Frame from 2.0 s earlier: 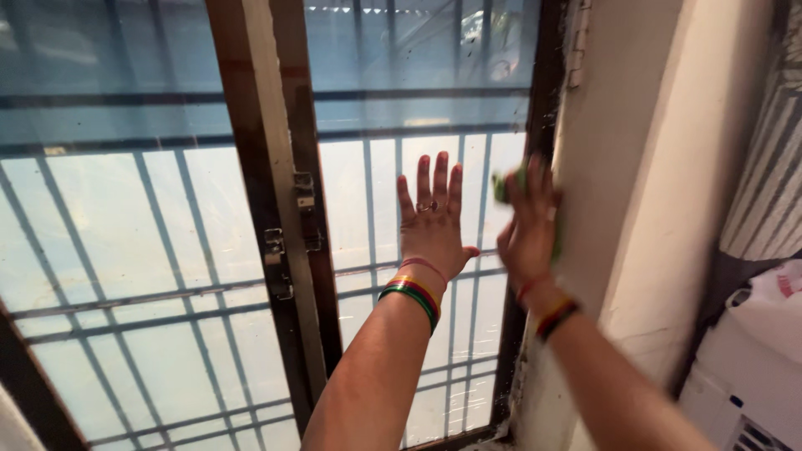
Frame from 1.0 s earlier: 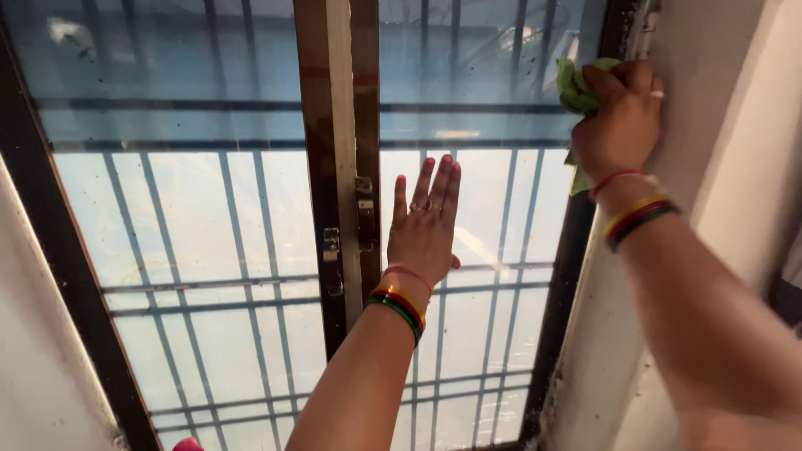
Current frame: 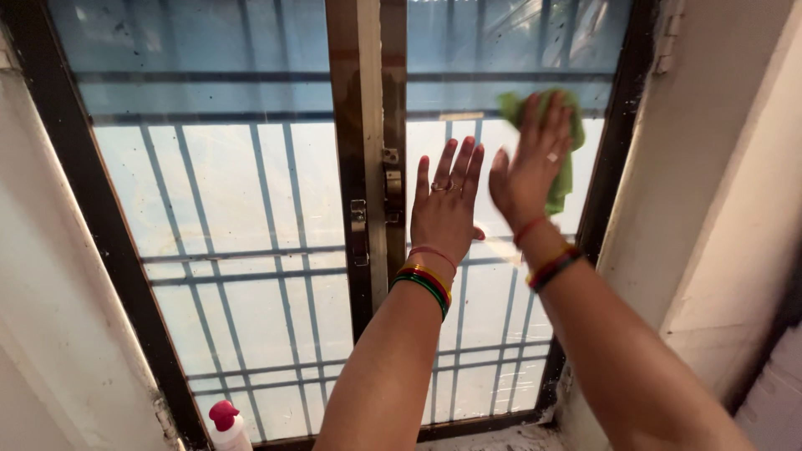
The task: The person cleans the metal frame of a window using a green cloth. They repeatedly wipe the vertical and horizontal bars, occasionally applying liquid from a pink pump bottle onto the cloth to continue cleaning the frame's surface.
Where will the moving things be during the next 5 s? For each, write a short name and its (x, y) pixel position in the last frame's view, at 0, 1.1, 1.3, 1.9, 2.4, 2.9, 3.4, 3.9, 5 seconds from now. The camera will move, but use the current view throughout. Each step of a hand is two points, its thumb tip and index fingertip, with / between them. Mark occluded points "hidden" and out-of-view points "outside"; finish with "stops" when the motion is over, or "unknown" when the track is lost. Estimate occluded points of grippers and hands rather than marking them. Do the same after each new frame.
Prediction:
green cloth: (551, 132) (516, 192) (543, 234) (513, 188) (630, 33) (596, 127) (528, 245) (525, 242) (277, 370)
left hand: (480, 234)/(480, 147) (481, 240)/(475, 152) (481, 243)/(477, 153) (482, 241)/(475, 152) (485, 242)/(476, 151) (491, 248)/(474, 153) (464, 219)/(483, 169) (444, 231)/(463, 203) (220, 367)/(205, 348)
right hand: (505, 152)/(536, 97) (514, 206)/(495, 165) (553, 243)/(526, 205) (511, 202)/(492, 162) (643, 71)/(650, 16) (595, 165)/(602, 111) (497, 269)/(538, 230) (534, 279)/(521, 236) (286, 362)/(292, 350)

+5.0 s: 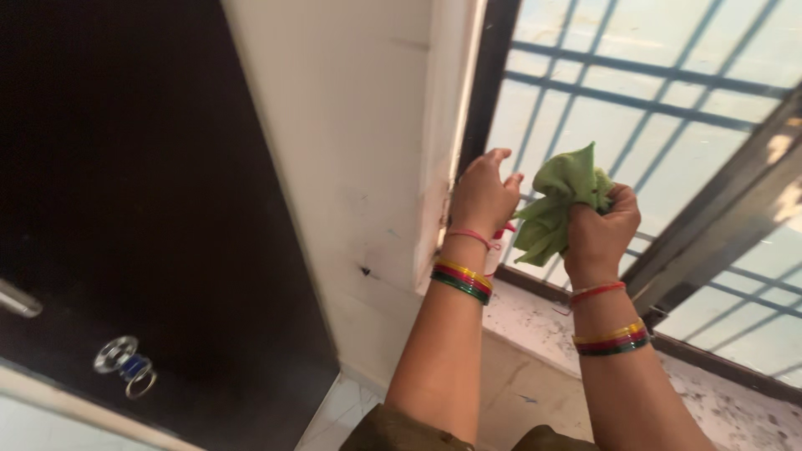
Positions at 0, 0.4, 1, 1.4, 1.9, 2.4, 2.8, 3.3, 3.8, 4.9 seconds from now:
green cloth: (564, 200) (566, 222) (569, 234) (639, 229) (788, 302) outside outside outside outside outside
white bottle with pink pump: (495, 253) (495, 250) (496, 245) (588, 219) outside outside outside outside outside outside
left hand: (518, 174)/(506, 151) (532, 217)/(510, 189) (495, 241)/(499, 221) (600, 182)/(591, 145) outside outside outside outside outside outside
right hand: (577, 197)/(590, 188) (581, 221)/(594, 202) (586, 233)/(604, 214) (665, 220)/(698, 207) (740, 275)/outside outside outside outside outside outside

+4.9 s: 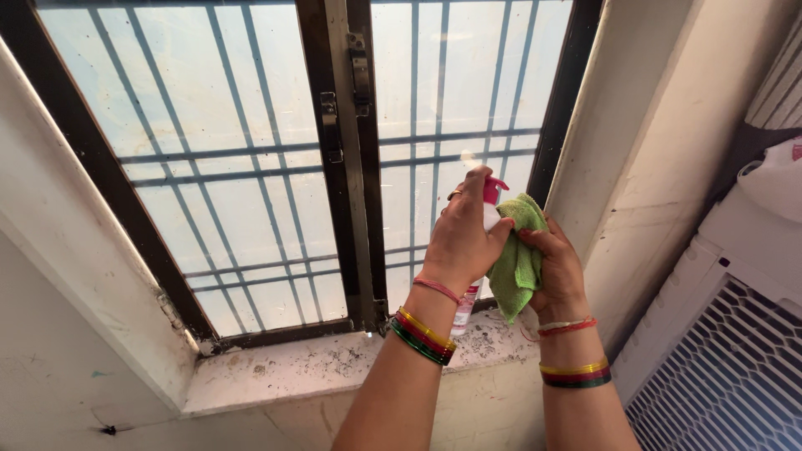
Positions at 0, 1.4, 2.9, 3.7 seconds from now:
green cloth: (516, 254) (516, 252) (450, 248) (541, 249)
white bottle with pink pump: (480, 254) (465, 254) (396, 247) (481, 262)
left hand: (511, 221)/(486, 164) (503, 219)/(462, 169) (428, 230)/(379, 145) (516, 231)/(501, 156)
right hand: (527, 230)/(517, 202) (534, 228)/(521, 211) (461, 225)/(449, 206) (564, 231)/(554, 207)

